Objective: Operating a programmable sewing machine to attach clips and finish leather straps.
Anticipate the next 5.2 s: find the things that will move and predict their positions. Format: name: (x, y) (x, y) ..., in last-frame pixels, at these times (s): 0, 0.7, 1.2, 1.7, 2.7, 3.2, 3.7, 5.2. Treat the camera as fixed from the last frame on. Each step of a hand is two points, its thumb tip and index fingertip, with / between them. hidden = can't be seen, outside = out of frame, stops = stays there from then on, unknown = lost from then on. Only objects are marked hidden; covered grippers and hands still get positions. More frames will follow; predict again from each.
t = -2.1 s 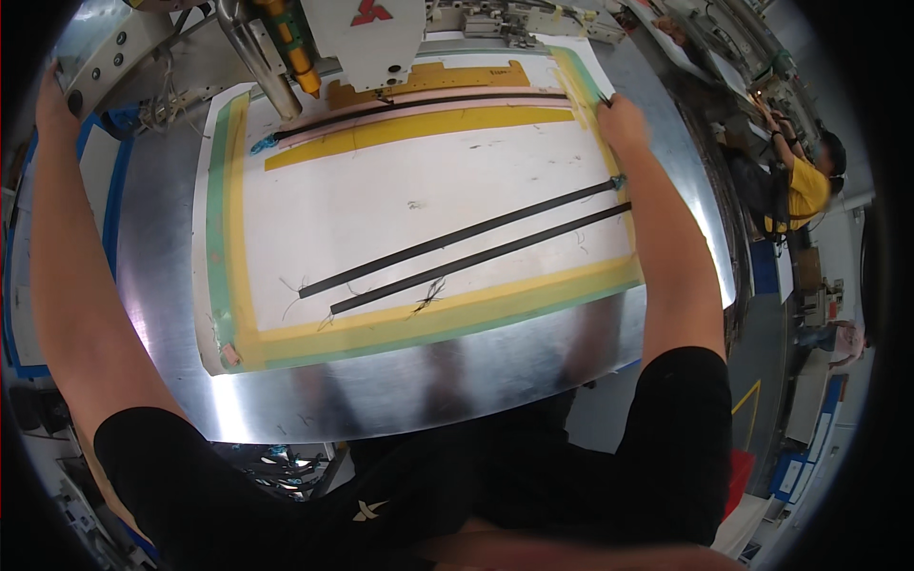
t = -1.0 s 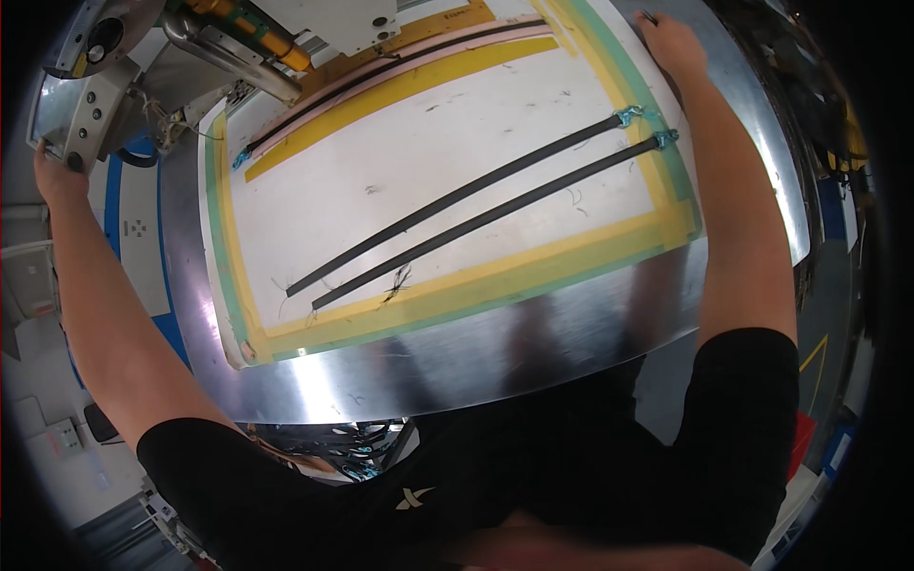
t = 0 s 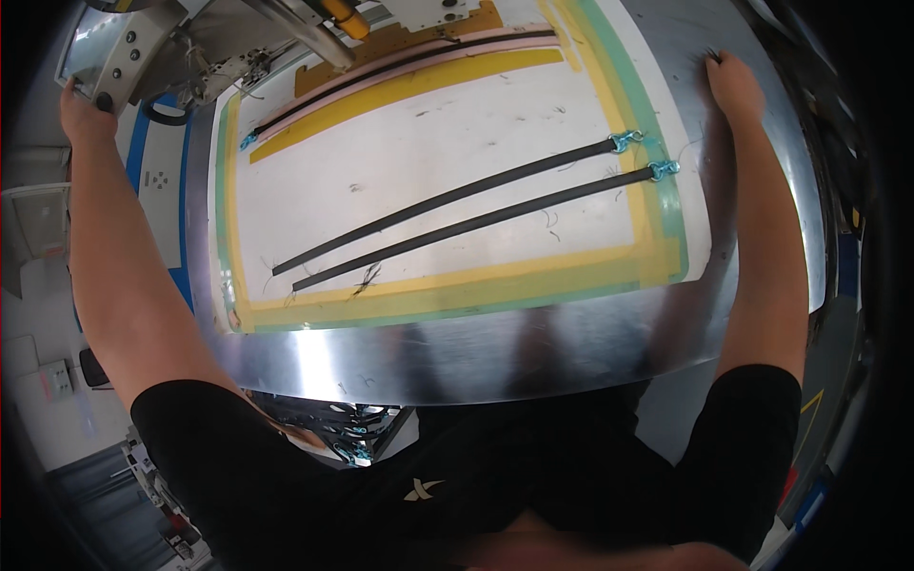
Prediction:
small black thread snips: (715, 59) (733, 63) (743, 65) (751, 68) (731, 60) (728, 54) (724, 57) (469, 73)
left hand: (75, 76)/(82, 79) (82, 54)/(89, 64) (87, 39)/(93, 48) (92, 28)/(99, 39) (64, 66)/(96, 56) (80, 108)/(114, 84) (274, 153)/(256, 152) (292, 175)/(277, 145)
right hand: (712, 58)/(720, 60) (731, 65)/(736, 65) (742, 67)/(747, 68) (750, 71)/(753, 71) (725, 55)/(735, 66) (717, 43)/(727, 61) (716, 45)/(727, 65) (463, 71)/(460, 53)

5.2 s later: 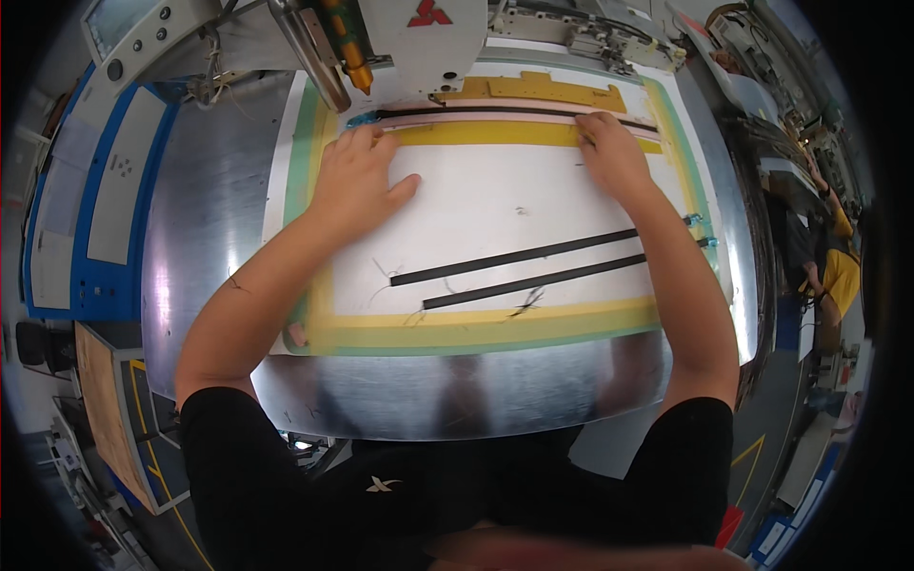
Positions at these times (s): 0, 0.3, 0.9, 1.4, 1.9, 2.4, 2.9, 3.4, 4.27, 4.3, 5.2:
black leather strap with blue clip: (507, 108) (519, 109) (551, 113) (518, 112) (518, 111) (515, 112) (518, 112) (518, 110) stops
small black thread snips: (587, 140) (553, 140) (472, 122) (435, 137) (428, 138) (427, 138) (436, 137) (436, 136) (432, 136) (435, 136) hidden
left hand: (408, 178)/(395, 139) (395, 178)/(386, 131) (379, 152)/(368, 115) (391, 163)/(389, 117) (389, 157)/(378, 112) (397, 161)/(383, 112) (401, 160)/(385, 112) (399, 157)/(383, 111) (399, 153)/(381, 111) (398, 152)/(380, 111) (387, 144)/(380, 115)
right hand: (586, 138)/(581, 120) (550, 137)/(548, 119) (472, 122)/(484, 118) (447, 131)/(440, 126) (444, 133)/(435, 128) (440, 133)/(429, 124) (440, 134)/(426, 115) (443, 132)/(426, 114) (446, 132)/(426, 113) (447, 131)/(426, 113) (465, 126)/(445, 114)

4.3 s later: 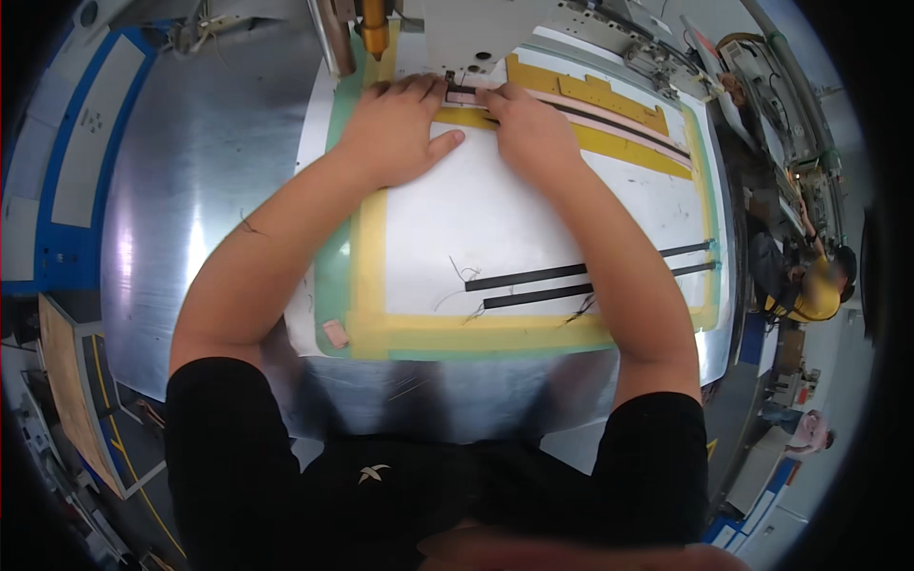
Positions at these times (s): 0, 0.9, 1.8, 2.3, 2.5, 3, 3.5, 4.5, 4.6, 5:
black leather strap with blue clip: (571, 110) (576, 108) (546, 98) (545, 97) (539, 97) (553, 99) (539, 95) (523, 92) stops
left hand: (454, 132)/(437, 81) (441, 120)/(434, 85) (473, 121)/(451, 88) (501, 127)/(482, 85) (499, 125)/(484, 90) (513, 126)/(498, 92) (535, 134)/(519, 95) (584, 146)/(562, 105) (587, 147)/(562, 104) (595, 154)/(567, 106)
right hand: (510, 120)/(486, 94) (527, 118)/(505, 100) (583, 129)/(565, 109) (578, 127)/(559, 108) (575, 126)/(555, 107) (619, 138)/(599, 118) (664, 153)/(649, 135) (659, 152)/(644, 134) (657, 152)/(643, 134) (652, 150)/(637, 132)

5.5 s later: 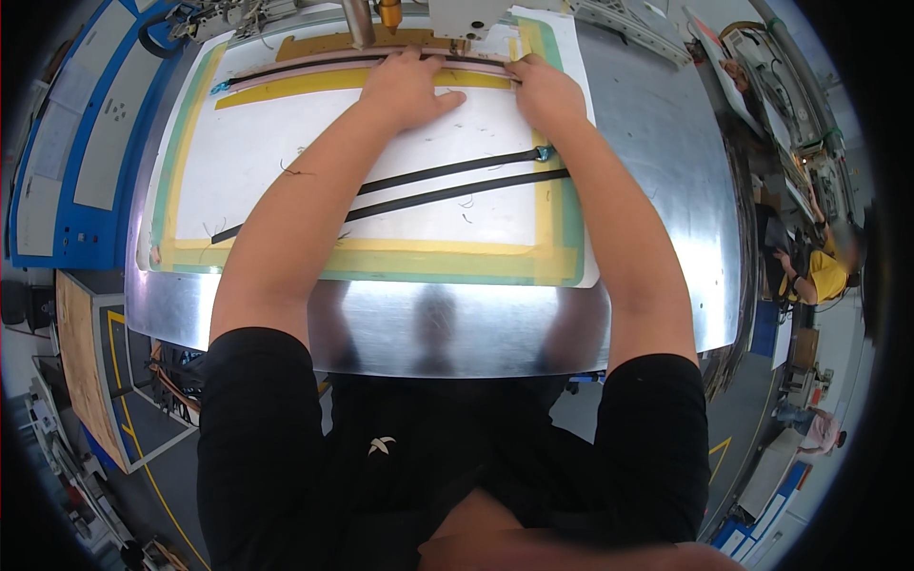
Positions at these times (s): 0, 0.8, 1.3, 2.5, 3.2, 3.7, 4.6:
black leather strap with blue clip: (364, 57) (341, 61) (341, 58) (282, 163) (268, 223) (320, 234) (221, 164)
small black thread snips: hidden (492, 83) (496, 91) (502, 93) hidden hidden (499, 185)
left hand: (459, 98)/(435, 58) (451, 97)/(433, 57) (346, 87)/(331, 61) (148, 267)/(153, 298) (162, 317)/(168, 345) (222, 238)/(224, 249) (95, 181)/(136, 190)
right hand: (526, 82)/(508, 69) (496, 83)/(483, 69) (501, 91)/(485, 77) (502, 107)/(497, 85) (471, 69)/(463, 56) (413, 125)/(415, 94) (393, 216)/(399, 139)

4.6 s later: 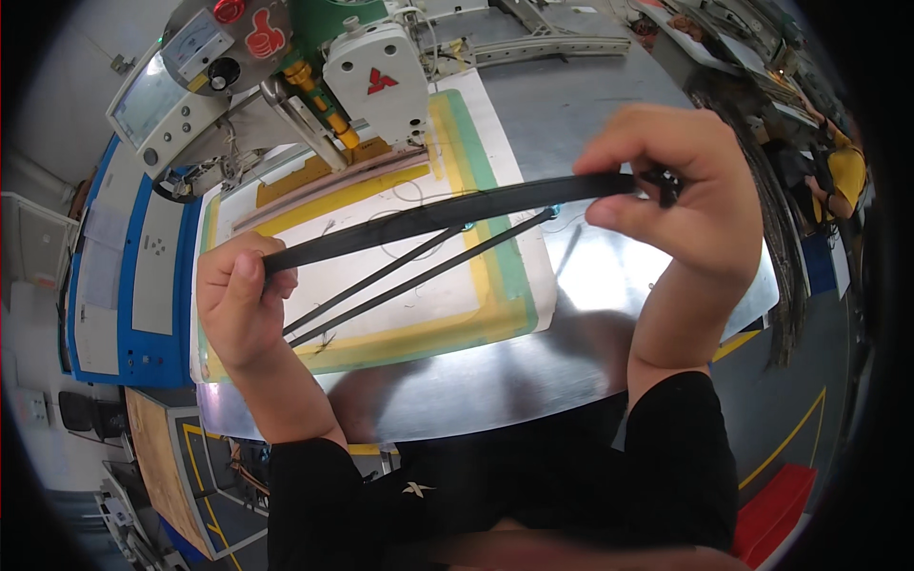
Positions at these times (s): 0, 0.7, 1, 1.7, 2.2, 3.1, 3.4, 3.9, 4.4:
black leather strap with blue clip: (436, 216) (434, 275) (434, 257) (430, 256) (425, 267) (496, 182) (664, 230) (751, 324) (767, 347)
black leather strap with blue clip: (364, 283) (364, 283) (364, 283) (364, 283) (364, 283) (364, 283) (364, 283) (364, 283) (408, 238)
small black thread snips: (663, 183) (587, 213) (591, 177) (618, 157) (611, 161) (733, 164) hidden hidden hidden
left hand: (237, 257)/(281, 270) (332, 280)/(358, 308) (321, 279)/(355, 309) (301, 275)/(369, 296) (297, 281)/(370, 315) (190, 230)/(216, 210) (326, 203)/(348, 196) (489, 318)/(482, 299) (351, 284)/(352, 259)
right hand: (601, 225)/(592, 171) (524, 274)/(509, 193) (532, 201)/(542, 201) (556, 161)/(563, 170) (560, 161)/(568, 172) (704, 186)/(700, 169) (866, 286)/(860, 268) unknown

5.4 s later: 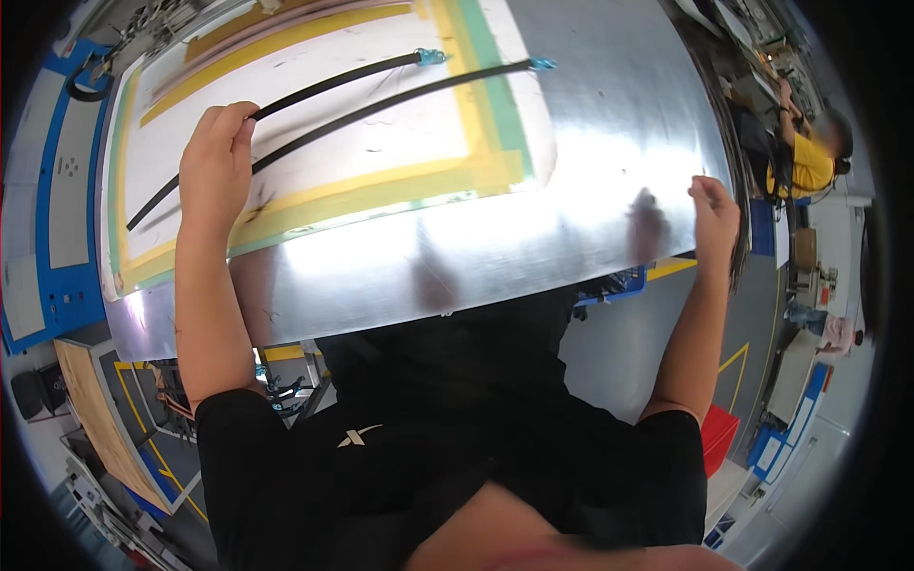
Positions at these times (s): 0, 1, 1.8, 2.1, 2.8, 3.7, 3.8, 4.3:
black leather strap with blue clip: (278, 104) (382, 17) (261, 21) outside (235, 31) (219, 58) (218, 50) (250, 50)
small black thread snips: hidden outside (389, 52) outside (478, 16) (423, 57) (422, 52) (324, 276)
left hand: (248, 119)/(252, 110) (365, 107)/(381, 80) (153, 49)/(187, 24) (129, 77)/(152, 27) (131, 95)/(183, 46) (168, 97)/(183, 74) (166, 94)/(180, 72) (150, 90)/(174, 63)
right hand: (693, 187)/(691, 180) outside (392, 10)/outside outside (359, 55)/outside (288, 96)/(322, 21) (288, 81)/(325, 18) (290, 212)/(267, 160)

